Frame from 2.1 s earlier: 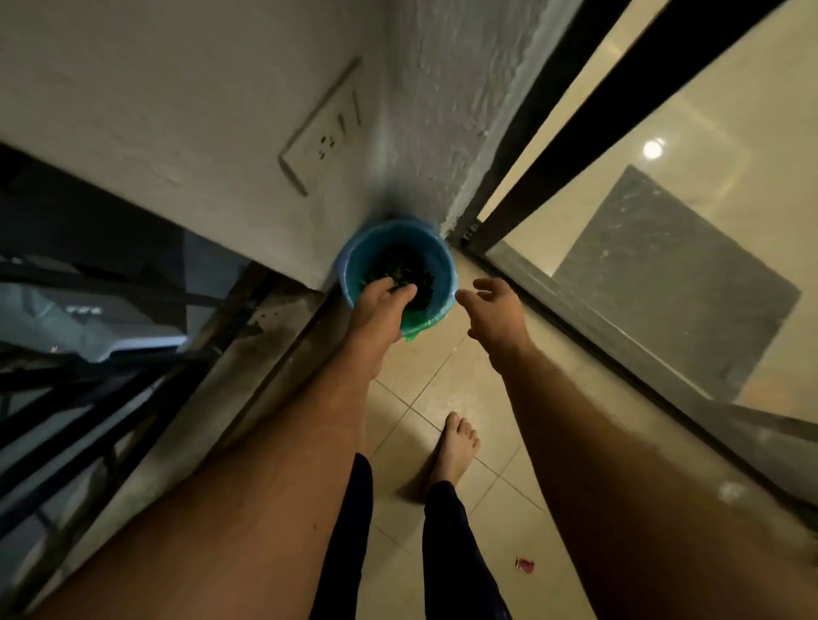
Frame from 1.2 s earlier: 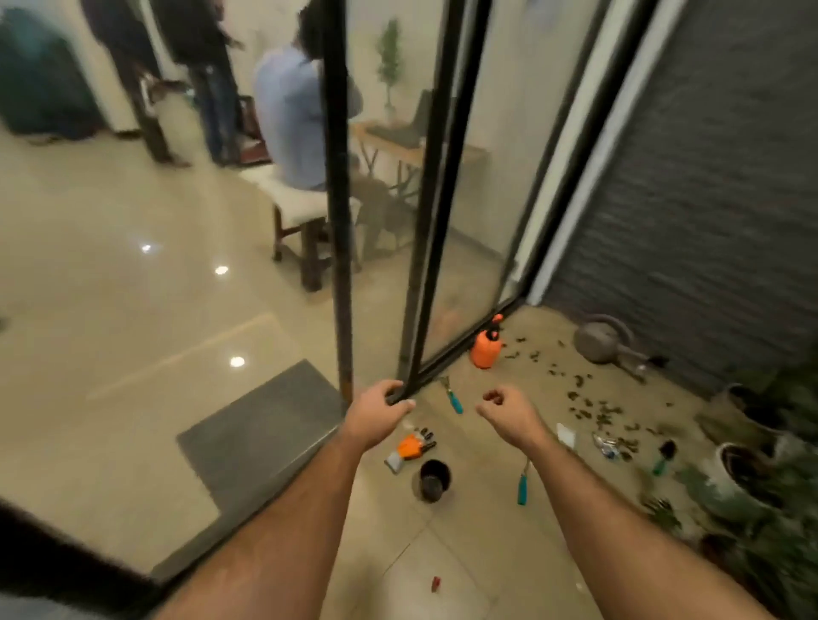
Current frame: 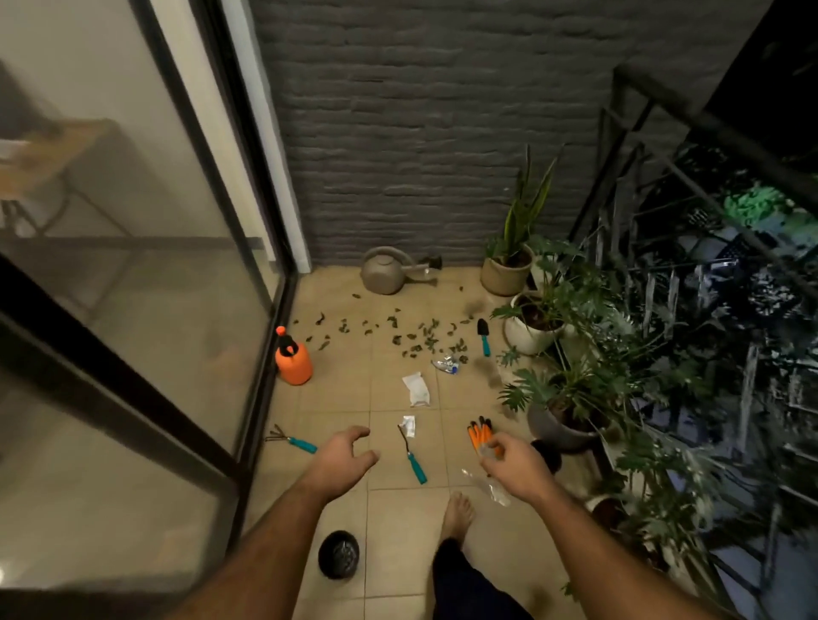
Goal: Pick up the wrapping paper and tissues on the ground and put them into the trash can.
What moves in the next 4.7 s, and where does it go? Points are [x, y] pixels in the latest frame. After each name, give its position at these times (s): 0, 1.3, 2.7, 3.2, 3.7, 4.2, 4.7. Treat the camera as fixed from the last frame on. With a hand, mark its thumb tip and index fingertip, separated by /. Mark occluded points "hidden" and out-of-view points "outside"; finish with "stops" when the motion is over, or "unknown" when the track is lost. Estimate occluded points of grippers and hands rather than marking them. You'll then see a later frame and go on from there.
bunch of dry green leaves: hidden hidden hidden [453, 355] [458, 356] [482, 366] [464, 364]
left hand: [377, 454]/[366, 432] [427, 256]/[423, 256] [451, 329]/[451, 332] [449, 335]/[447, 336] [447, 348]/[446, 345] [452, 366]/[454, 364] [449, 337]/[451, 340]
right hand: [479, 461]/[485, 450] [453, 272]/[453, 271] [466, 355]/[466, 357] [450, 357]/[453, 356] [460, 354]/[458, 356] [484, 362]/[483, 363] [461, 363]/[461, 363]

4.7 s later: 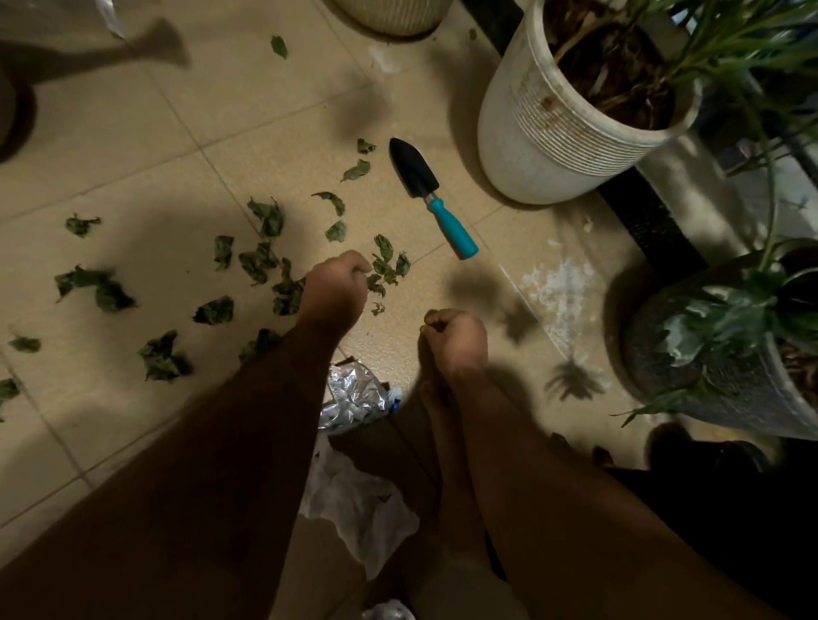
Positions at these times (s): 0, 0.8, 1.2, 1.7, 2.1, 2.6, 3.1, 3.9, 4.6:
bunch of dry green leaves: [435, 321] [425, 312] [391, 324] [411, 287] [399, 299] [437, 275] [413, 260] [417, 268] [445, 277]
bunch of dry green leaves: hidden [360, 291] [313, 261] [325, 259] [335, 258] [347, 256] [355, 266] [348, 251] [365, 249]
left hand: [357, 265]/[364, 267] [367, 294]/[362, 301] [321, 266]/[331, 256] [350, 297]/[343, 288] [335, 238]/[345, 257] [367, 255]/[360, 268] [361, 261]/[354, 265] [355, 230]/[361, 237] [371, 244]/[362, 261]
right hand: [426, 325]/[423, 323] [423, 296]/[412, 287] [382, 320]/[374, 327] [388, 279]/[391, 288] [387, 279]/[388, 289] [446, 232]/[430, 255] [397, 259]/[405, 266] [391, 267]/[397, 276] [439, 259]/[439, 268]

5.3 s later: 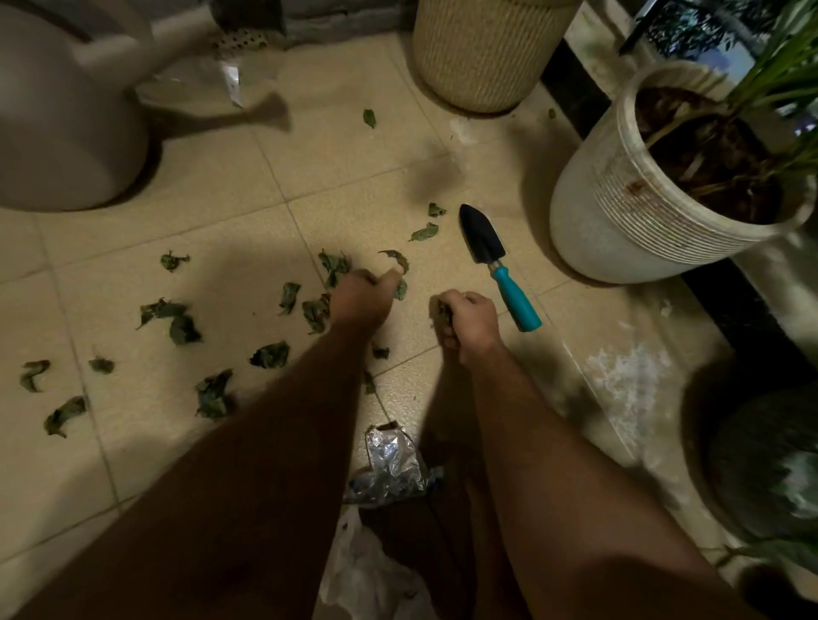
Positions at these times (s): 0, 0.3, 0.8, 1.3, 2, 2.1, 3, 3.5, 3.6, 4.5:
bunch of dry green leaves: [447, 314] [465, 304] [424, 262] [410, 239] [454, 114] [463, 155] [446, 159] [426, 209] [429, 206] [489, 181]
bunch of dry green leaves: [392, 289] [379, 280] [355, 263] [329, 254] [343, 163] [337, 167] [285, 197] [355, 204] [386, 220] [414, 235]
left hand: [397, 269]/[387, 295] [417, 284]/[386, 275] [372, 257]/[376, 273] [355, 250]/[363, 257] [365, 128]/[380, 164] [363, 147]/[385, 188] [284, 154]/[304, 184] [379, 199]/[376, 210] [408, 225]/[402, 227] [426, 232]/[423, 226]
right hand: [444, 297]/[440, 305] [459, 286]/[455, 290] [401, 258]/[408, 265] [394, 247]/[399, 249] [426, 130]/[443, 134] [444, 162]/[460, 173] [428, 168]/[425, 173] [412, 226]/[424, 220] [418, 218]/[428, 214] [476, 168]/[468, 160]

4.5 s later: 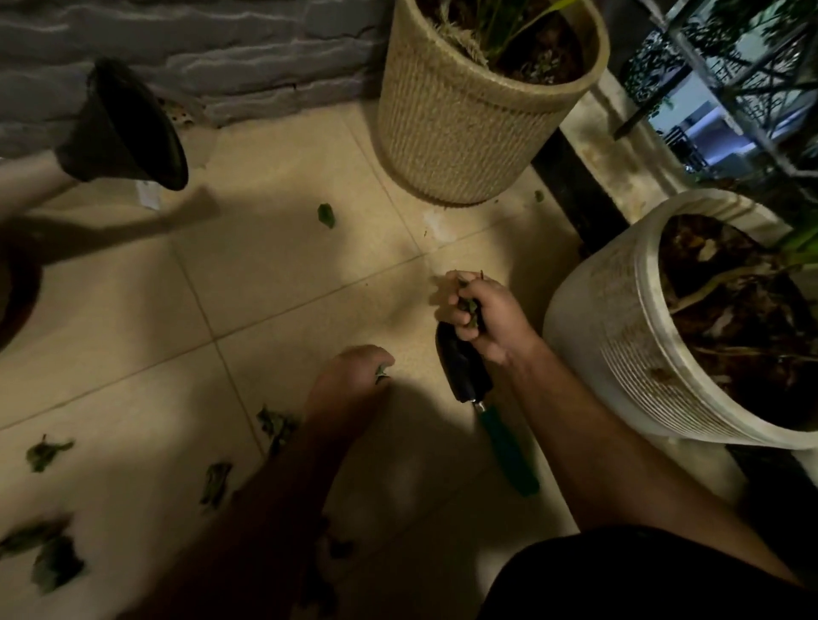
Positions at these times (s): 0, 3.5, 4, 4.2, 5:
bunch of dry green leaves: [472, 311] [506, 211] [403, 228] [347, 206] [268, 219]
bunch of dry green leaves: [381, 373] hidden hidden [274, 317] [186, 373]
left hand: [396, 372]/[392, 357] [384, 304]/[374, 297] [328, 272]/[350, 286] [272, 305]/[279, 316] [172, 355]/[185, 359]
right hand: [456, 292]/[446, 285] [495, 209]/[492, 220] [386, 232]/[378, 230] [332, 203]/[334, 213] [246, 220]/[252, 236]

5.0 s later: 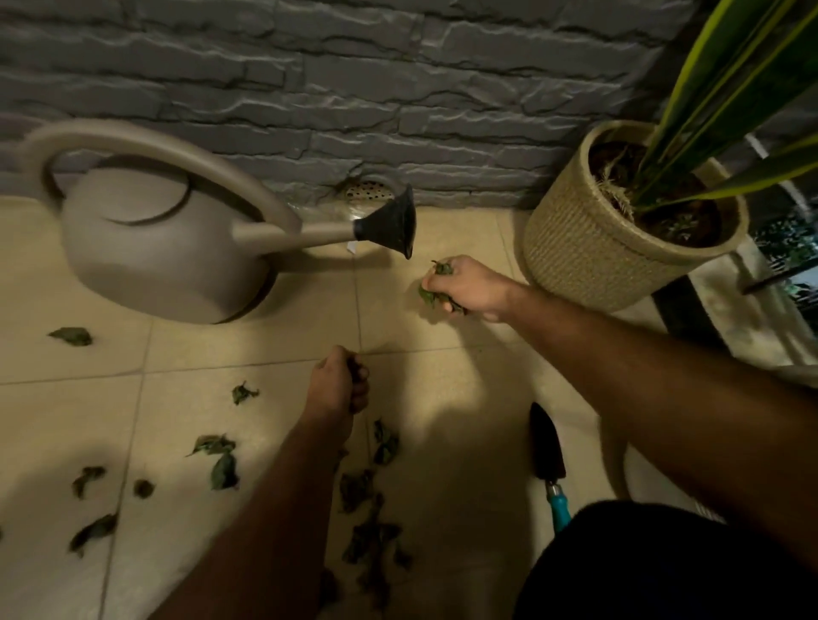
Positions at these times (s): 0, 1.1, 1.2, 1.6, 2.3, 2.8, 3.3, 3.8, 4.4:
bunch of dry green leaves: [441, 286] [425, 445] [432, 473] [426, 476] [335, 454] [438, 429] [415, 443] [286, 389] [286, 376]
bunch of dry green leaves: [353, 373] hidden hidden hidden [258, 458] [341, 473] [328, 465] [178, 413] [196, 443]
left hand: [347, 357]/[358, 364] [367, 407]/[355, 425] [383, 409]/[363, 424] [352, 391]/[358, 411] [280, 441]/[287, 458] [364, 485]/[340, 467] [340, 459]/[336, 459] [184, 402]/[196, 393] [224, 425]/[208, 442]
right hand: [426, 283]/[426, 295] [408, 447]/[403, 448] [430, 449]/[419, 454] [418, 456]/[415, 452] [341, 455]/[339, 449] [426, 409]/[421, 409] [400, 438]/[393, 444] [266, 395]/[274, 372] [267, 374]/[265, 379]

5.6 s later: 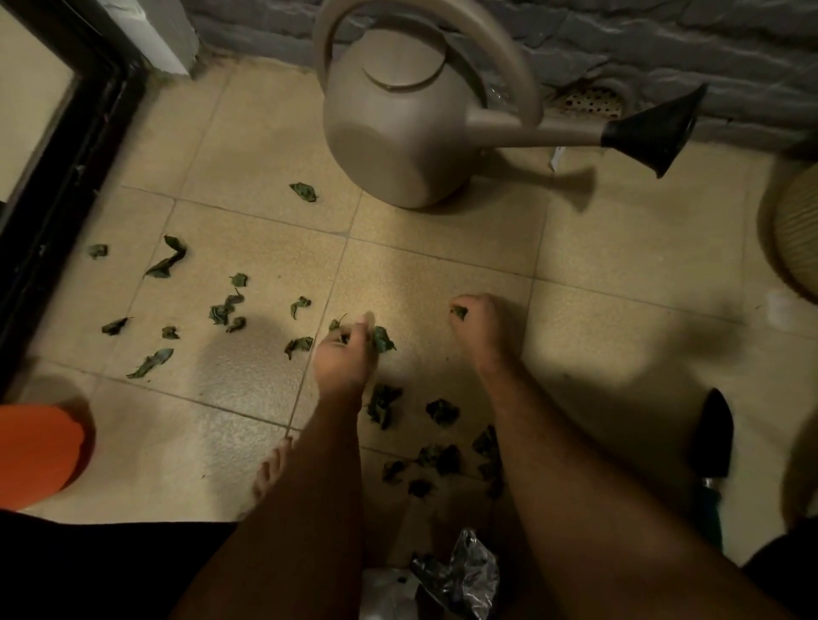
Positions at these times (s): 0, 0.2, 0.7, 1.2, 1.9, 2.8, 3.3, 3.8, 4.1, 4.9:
bunch of dry green leaves: [459, 311] [455, 310] [592, 350] [573, 374] outside hidden hidden hidden hidden hidden
bunch of dry green leaves: [345, 337] [370, 339] [451, 323] [488, 309] [424, 131] hidden hidden hidden hidden hidden
left hand: [360, 317]/[368, 337] [397, 327]/[376, 339] [463, 319]/[467, 333] [505, 304]/[508, 310] [425, 20]/[409, 45] unknown
right hand: [452, 311]/[451, 302] [453, 306]/[453, 299] [568, 350]/[574, 347] [574, 367]/[568, 371] [749, 109]/[802, 73] unknown

